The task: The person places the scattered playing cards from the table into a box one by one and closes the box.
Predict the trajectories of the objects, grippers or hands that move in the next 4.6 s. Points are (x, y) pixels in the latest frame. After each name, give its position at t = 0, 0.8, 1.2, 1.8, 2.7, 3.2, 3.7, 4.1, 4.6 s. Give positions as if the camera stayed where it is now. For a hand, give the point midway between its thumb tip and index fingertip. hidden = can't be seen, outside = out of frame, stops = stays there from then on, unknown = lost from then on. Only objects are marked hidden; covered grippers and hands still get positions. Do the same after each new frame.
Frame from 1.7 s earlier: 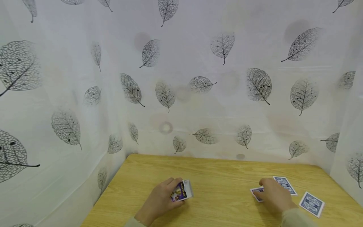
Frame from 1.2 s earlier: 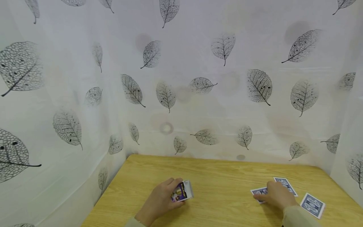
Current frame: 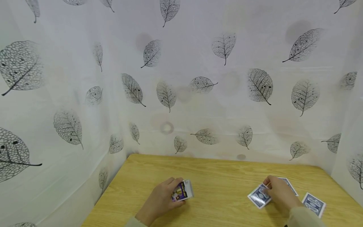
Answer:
blue-backed playing card: (261, 195) (255, 189) (245, 185) (225, 181) (199, 182) (200, 182) (197, 187) (193, 188) (189, 190)
right hand: (264, 189) (260, 184) (252, 181) (233, 179) (208, 181) (209, 182) (206, 185) (199, 187) (192, 189)

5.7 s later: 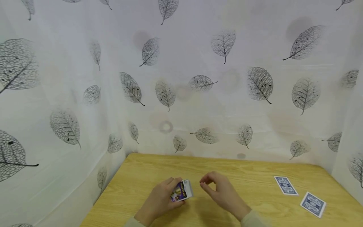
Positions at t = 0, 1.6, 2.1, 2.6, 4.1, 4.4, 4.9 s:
blue-backed playing card: (286, 185) (284, 184) hidden hidden (253, 172) (244, 173) (231, 175)
right hand: (201, 184) (283, 187) unknown

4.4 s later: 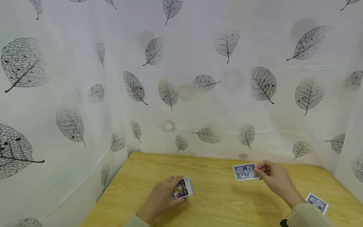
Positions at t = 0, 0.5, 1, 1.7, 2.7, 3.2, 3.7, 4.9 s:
blue-backed playing card: (247, 172) (233, 174) (219, 177) (201, 181) (194, 186) (188, 188) hidden hidden
right hand: (255, 171) (242, 174) (228, 177) (211, 181) (201, 185) (192, 188) (189, 190) (258, 180)

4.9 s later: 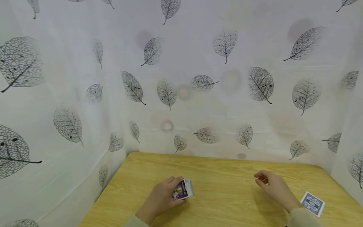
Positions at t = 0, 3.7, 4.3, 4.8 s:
blue-backed playing card: (313, 204) hidden (247, 193) (232, 187)

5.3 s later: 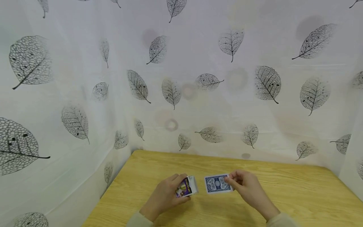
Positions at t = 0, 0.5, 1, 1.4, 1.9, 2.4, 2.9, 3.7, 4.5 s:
purple playing card box: (181, 188) (182, 188) (181, 188) (182, 190) (183, 190) (184, 191) (183, 190) (187, 188) (211, 194)
blue-backed playing card: (218, 183) (208, 181) (201, 184) (197, 187) (194, 187) (193, 188) hidden hidden hidden
left hand: (189, 189) (189, 189) (189, 189) (189, 191) (189, 192) (191, 192) (189, 191) (192, 188) (211, 184)
right hand: (226, 182) (216, 181) (209, 183) (203, 185) (198, 186) (194, 187) (190, 189) (192, 188) (217, 180)

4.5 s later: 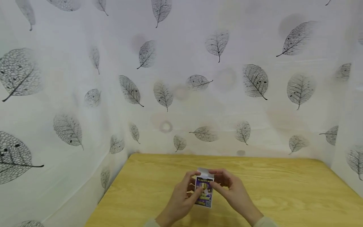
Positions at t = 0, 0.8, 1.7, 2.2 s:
purple playing card box: (204, 192) (213, 192) (213, 195) (218, 207)
left hand: (203, 182) (211, 179) (211, 183) (214, 192)
right hand: (209, 178) (222, 173) (220, 184) (222, 192)

